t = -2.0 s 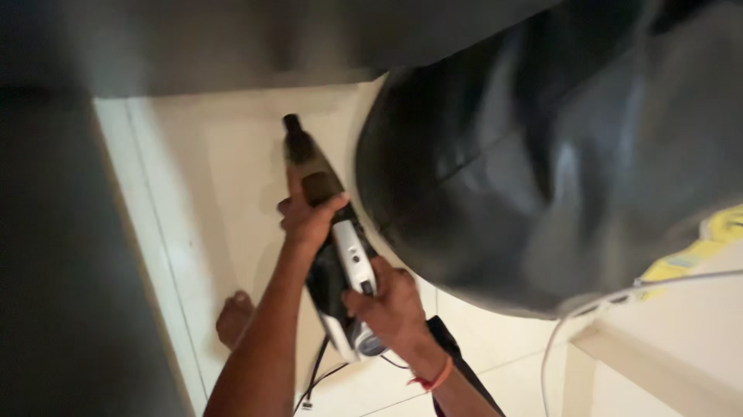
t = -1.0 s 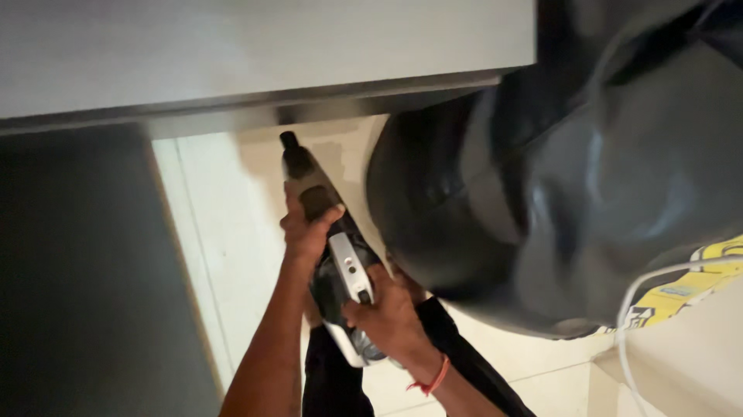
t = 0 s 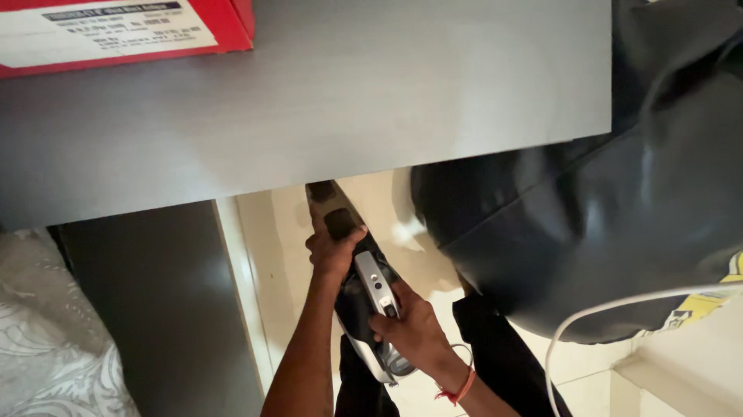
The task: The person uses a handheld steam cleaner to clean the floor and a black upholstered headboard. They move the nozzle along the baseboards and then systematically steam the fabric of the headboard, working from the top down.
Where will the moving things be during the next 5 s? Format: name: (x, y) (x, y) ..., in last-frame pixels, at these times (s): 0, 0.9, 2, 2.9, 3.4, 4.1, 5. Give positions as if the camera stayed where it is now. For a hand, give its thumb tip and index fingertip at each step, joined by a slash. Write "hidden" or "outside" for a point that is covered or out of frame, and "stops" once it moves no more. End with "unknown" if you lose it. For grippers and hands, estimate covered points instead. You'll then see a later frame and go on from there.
black and silver handheld cleaner: (358, 269) (399, 342) (436, 414) outside (504, 336) (563, 179) outside
left hand: (365, 231)/(316, 210) (384, 291)/(295, 278) outside/(293, 404) outside/(293, 345) (597, 286)/(375, 210) (627, 56)/(414, 1) outside
right hand: (376, 322)/(379, 298) outside/(450, 359) outside/(507, 402) outside outside/(523, 362) (610, 341)/(598, 302) unknown

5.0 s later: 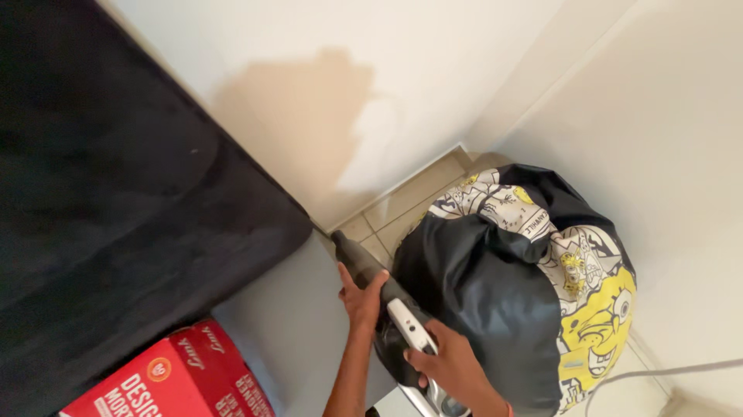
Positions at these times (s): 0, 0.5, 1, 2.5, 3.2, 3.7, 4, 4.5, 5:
black and silver handheld cleaner: (395, 319) (397, 280) (396, 272) (434, 273) (455, 274) (488, 276) (516, 285) (577, 310) (674, 357)
left hand: (385, 272)/(335, 263) (381, 242)/(332, 243) (378, 236)/(325, 241) (398, 217)/(317, 228) (411, 209)/(310, 223) (429, 193)/(299, 209) (450, 189)/(296, 206) (502, 172)/(279, 186) (544, 140)/(207, 154)
right hand: (409, 354)/(413, 342) (415, 294)/(419, 289) (418, 288)/(422, 282) (481, 311)/(482, 296) (521, 325)/(519, 308) (578, 347)/(574, 324) (627, 371)/(613, 341) outside/(713, 385) outside

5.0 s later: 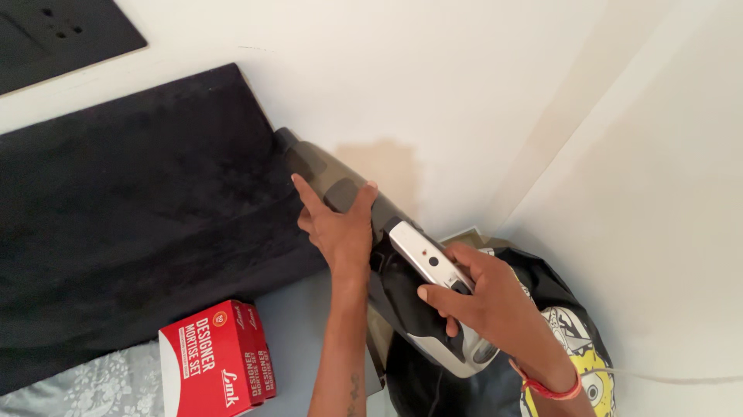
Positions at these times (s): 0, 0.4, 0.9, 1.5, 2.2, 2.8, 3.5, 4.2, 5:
black and silver handheld cleaner: (391, 246) (392, 239) (389, 251) (385, 295) (358, 323) (314, 336) (227, 351) (102, 396) outside
left hand: (374, 188)/(291, 179) (374, 176)/(284, 162) (371, 188)/(277, 174) (366, 229)/(266, 216) (337, 260)/(242, 253) (292, 265)/(201, 267) (206, 273)/(112, 276) (84, 313)/outside outside
right hand: (424, 293)/(428, 282) (427, 292)/(435, 282) (427, 312)/(435, 296) (429, 368)/(434, 340) (404, 398)/(411, 369) (357, 405)/(363, 369) outside/(271, 378) outside outside

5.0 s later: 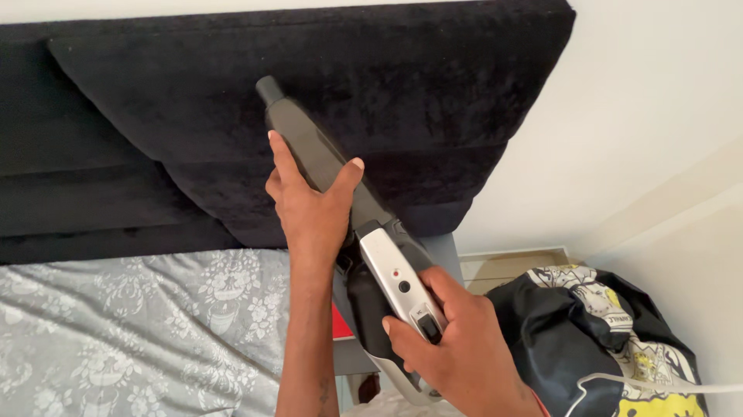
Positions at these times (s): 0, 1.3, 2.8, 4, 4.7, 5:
black and silver handheld cleaner: (360, 241) (494, 247) (595, 255) (530, 268) (475, 271) (442, 271)
left hand: (358, 167)/(268, 135) (507, 174)/(420, 124) (612, 189)/(532, 136) (537, 204)/(460, 161) (471, 207)/(398, 174) (439, 207)/(366, 179)
right hand: (386, 323)/(399, 288) (515, 330)/(526, 294) (611, 323)/(623, 317) (552, 333)/(559, 318) (497, 337)/(505, 318) (465, 334)/(476, 317)

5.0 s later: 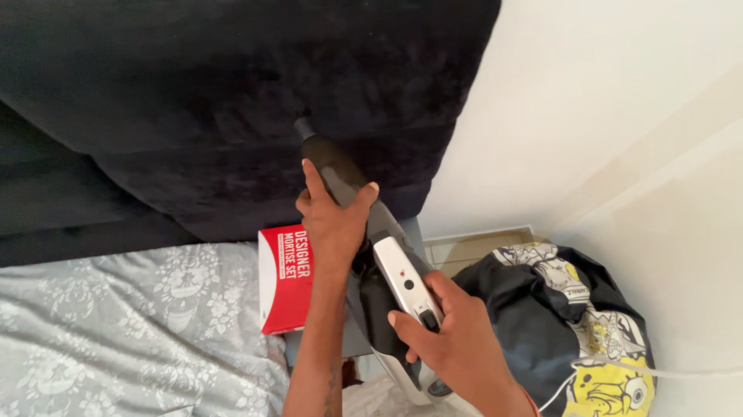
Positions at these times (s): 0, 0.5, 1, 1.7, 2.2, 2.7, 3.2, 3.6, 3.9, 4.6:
black and silver handheld cleaner: (375, 253) (330, 257) (316, 257) (371, 253) (416, 249) (460, 250) (474, 248) (452, 252) (432, 256) (378, 260)
left hand: (374, 188)/(301, 163) (327, 192)/(250, 174) (312, 194)/(237, 179) (370, 191)/(300, 170) (416, 193)/(349, 166) (466, 197)/(404, 163) (483, 198)/(425, 163) (460, 201)/(401, 169) (436, 203)/(377, 172) (383, 206)/(323, 181)
right hand: (391, 313)/(406, 296) (348, 318)/(360, 296) (333, 312)/(347, 293) (386, 307)/(399, 289) (431, 301)/(441, 289) (472, 294)/(484, 288) (483, 290)/(495, 293) (464, 298)/(472, 295) (441, 299)/(451, 295) (388, 312)/(399, 302)

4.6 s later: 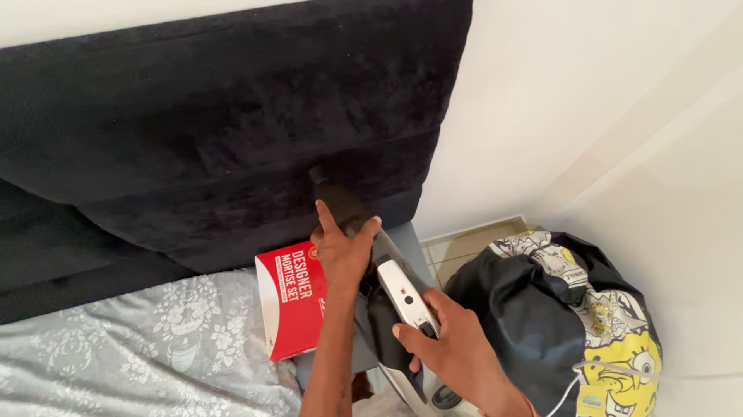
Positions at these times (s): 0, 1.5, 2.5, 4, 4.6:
black and silver handheld cleaner: (380, 278) (301, 303) (332, 299) (441, 273) (465, 268)
left hand: (378, 222)/(314, 203) (302, 250)/(244, 237) (340, 247)/(285, 228) (442, 229)/(389, 204) (462, 227)/(412, 204)
right hand: (398, 331)/(407, 319) (309, 353)/(322, 335) (334, 347)/(350, 326) (454, 305)/(462, 306) (482, 299)/(489, 304)

